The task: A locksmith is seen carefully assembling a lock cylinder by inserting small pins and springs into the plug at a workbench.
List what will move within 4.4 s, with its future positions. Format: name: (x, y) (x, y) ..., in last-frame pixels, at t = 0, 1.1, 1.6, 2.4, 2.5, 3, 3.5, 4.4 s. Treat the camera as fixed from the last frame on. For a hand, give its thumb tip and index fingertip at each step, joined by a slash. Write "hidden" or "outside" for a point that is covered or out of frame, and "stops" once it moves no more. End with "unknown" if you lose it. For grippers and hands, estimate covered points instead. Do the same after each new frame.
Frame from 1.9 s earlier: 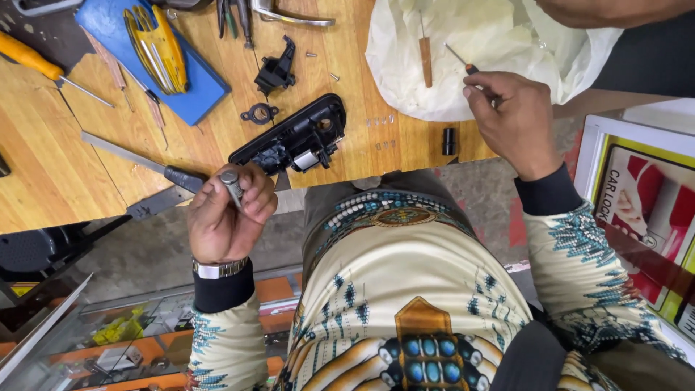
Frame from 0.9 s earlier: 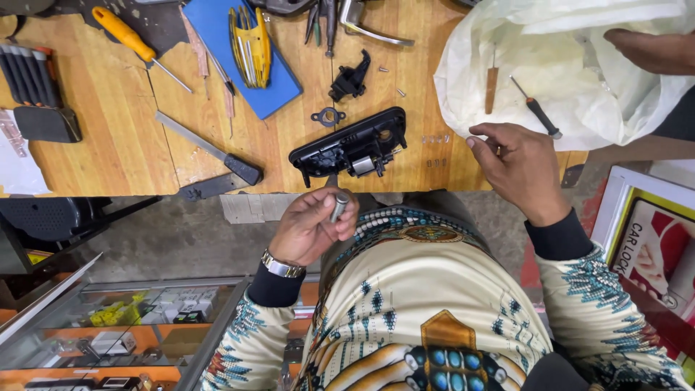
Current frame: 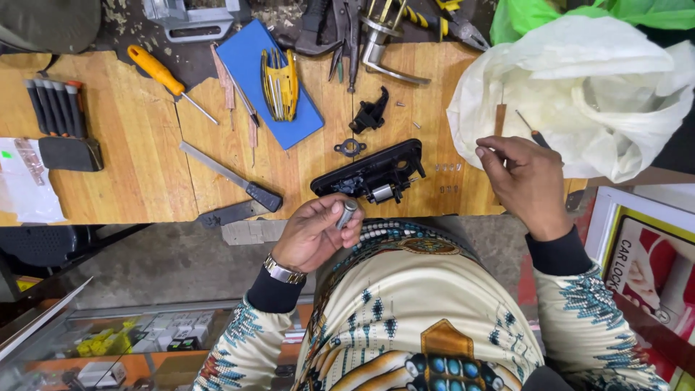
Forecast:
silver lock cylinder plug: (346, 214) (317, 236) (217, 249) (177, 224) (173, 221) (184, 205) (177, 199) (179, 200)
left hand: (341, 208)/(353, 212) (308, 229)/(327, 232) (213, 243)/(227, 245) (173, 219)/(188, 225) (168, 216)/(182, 226) (177, 196)/(199, 202) (172, 192)/(187, 201) (175, 193)/(185, 198)
right hand: (483, 149)/(482, 145) (447, 156)/(439, 138) (279, 51)/(255, 29) (263, 42)/(255, 19) (263, 50)/(262, 34) (272, 75)/(265, 54) outside (324, 68)/(323, 60)

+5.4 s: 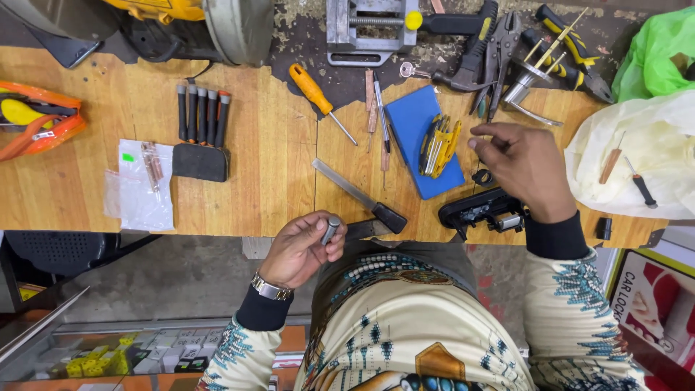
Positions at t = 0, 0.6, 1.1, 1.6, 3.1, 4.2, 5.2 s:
silver lock cylinder plug: (330, 230) (297, 219) (289, 205) (291, 191) (293, 191) (294, 194) (384, 190)
blue rectangular block: (425, 142) (425, 142) (425, 142) (417, 145) (408, 152) stops
yellow folding key set: (439, 147) (439, 147) (439, 147) (430, 155) (421, 162) stops
left hand: (327, 224)/(335, 231) (292, 211)/(300, 222) (285, 194)/(299, 196) (286, 184)/(300, 187) (286, 183)/(300, 184) (289, 183)/(303, 185) (379, 180)/(399, 185)
right hand: (474, 140)/(474, 134) (412, 188)/(411, 174) (462, 135)/(460, 116) (453, 133)/(448, 116) (403, 167)/(399, 159) (385, 195)/(379, 188) (461, 194)/(452, 183)

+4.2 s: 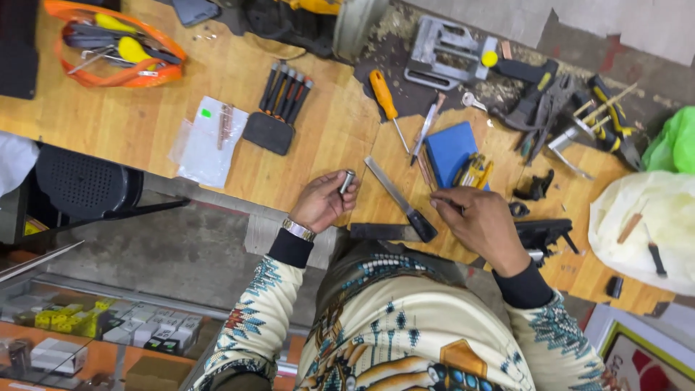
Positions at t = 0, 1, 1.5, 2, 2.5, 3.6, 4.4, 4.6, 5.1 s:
silver lock cylinder plug: (346, 182) (433, 196) (461, 211) (476, 218) (478, 227) (488, 224) (512, 243) (509, 239) (527, 246)
wooden-handled pick: (631, 226) (631, 226) (631, 226) (631, 226) (631, 226) (631, 226) (631, 224) (649, 240) outside
left hand: (345, 171)/(356, 176) (431, 186)/(447, 196) (462, 202)/(471, 211) (475, 207)/(485, 216) (478, 219)/(483, 229) (489, 213)/(494, 224) (513, 234)/(515, 244) (509, 228)/(516, 238) (527, 237)/(532, 244)
right hand: (436, 199)/(431, 192) (505, 214)/(497, 204) (609, 251)/(610, 244) outside (679, 184)/(672, 175) (658, 267)/(651, 248) (623, 225)/(630, 228) (650, 242)/(654, 245) outside

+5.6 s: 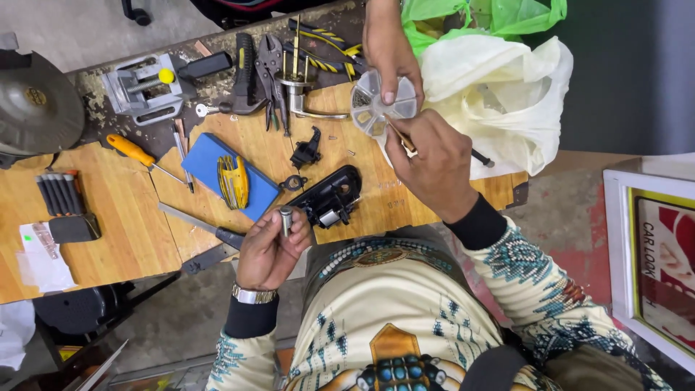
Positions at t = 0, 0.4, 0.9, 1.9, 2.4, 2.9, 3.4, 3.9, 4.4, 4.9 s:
silver lock cylinder plug: (287, 222) (290, 215) (293, 208) (297, 211) (296, 212) (297, 213) (297, 213) (299, 211) (300, 205) (300, 200)
wooden-handled pick: (402, 138) (398, 121) (391, 114) (393, 112) (395, 112) (394, 111) (392, 111) (397, 111) (388, 101) (391, 96)
left hand: (278, 214)/(297, 215) (283, 207)/(300, 211) (285, 200)/(303, 205) (290, 202)/(307, 207) (288, 204)/(306, 208) (288, 204)/(306, 209) (288, 204)/(306, 209) (292, 204)/(308, 207) (293, 197)/(311, 201) (292, 192)/(310, 196)
right hand: (393, 125)/(395, 123) (392, 119)/(391, 112) (385, 116)/(386, 106) (386, 112)/(385, 104) (386, 109)/(385, 102) (383, 109)/(382, 98) (384, 109)/(384, 101) (387, 109)/(387, 104) (381, 101)/(381, 97) (384, 95)/(382, 94)

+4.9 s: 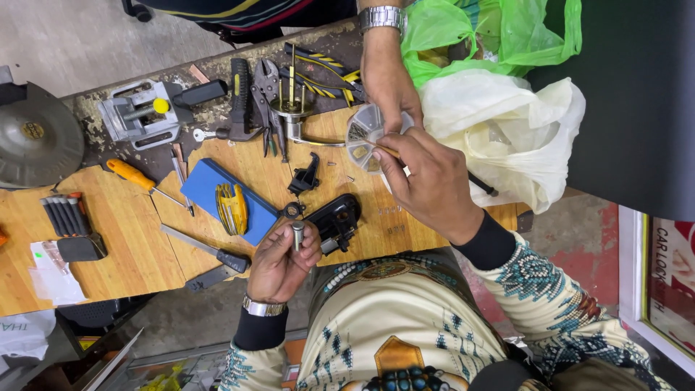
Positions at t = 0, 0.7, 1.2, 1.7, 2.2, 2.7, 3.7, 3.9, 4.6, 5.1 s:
wooden-handled pick: (387, 150) (387, 148) (389, 150) (390, 150) (393, 147) (394, 143) (429, 129) (456, 111) (384, 125) (374, 133)
left hand: (289, 227)/(308, 231) (289, 229)/(308, 232) (290, 232)/(308, 236) (293, 230)/(310, 234) (292, 230)/(309, 234) (291, 228)/(309, 233) (297, 231)/(314, 234) (295, 227)/(313, 229) (282, 231)/(299, 230) (279, 239)/(297, 241)
right hand: (380, 147)/(379, 143) (380, 146)/(378, 139) (381, 148)/(380, 141) (380, 148)/(381, 142) (384, 144)/(382, 138) (384, 139)/(383, 136) (407, 128)/(408, 123) (431, 113)/(444, 108) (371, 120)/(364, 124) (366, 129)/(362, 130)

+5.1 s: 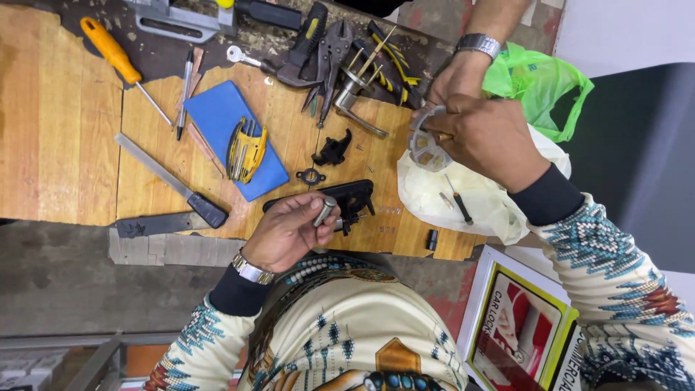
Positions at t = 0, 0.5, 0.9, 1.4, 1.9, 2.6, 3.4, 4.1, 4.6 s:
silver lock cylinder plug: (325, 211) (325, 216) (324, 219) (328, 224) (327, 237) (345, 252) (382, 260) (395, 252) (392, 247)
wooden-handled pick: (443, 136) (441, 131) (448, 132) (466, 134) (483, 171) (431, 246) (427, 241) (448, 219) (440, 242)
left hand: (317, 201)/(335, 208) (319, 206)/(335, 214) (319, 210)/(334, 218) (322, 214)/(337, 222) (323, 230)/(328, 238) (342, 244)/(356, 250) (379, 252)/(386, 260) (394, 243)/(400, 251) (392, 237)/(399, 243)
right hand: (439, 129)/(432, 129) (443, 128)/(437, 124) (446, 126)/(452, 123) (452, 122)/(453, 116) (471, 154)/(471, 155) (424, 236)/(421, 232) (420, 231)/(419, 229) (437, 216)/(438, 211) (422, 243)/(430, 222)

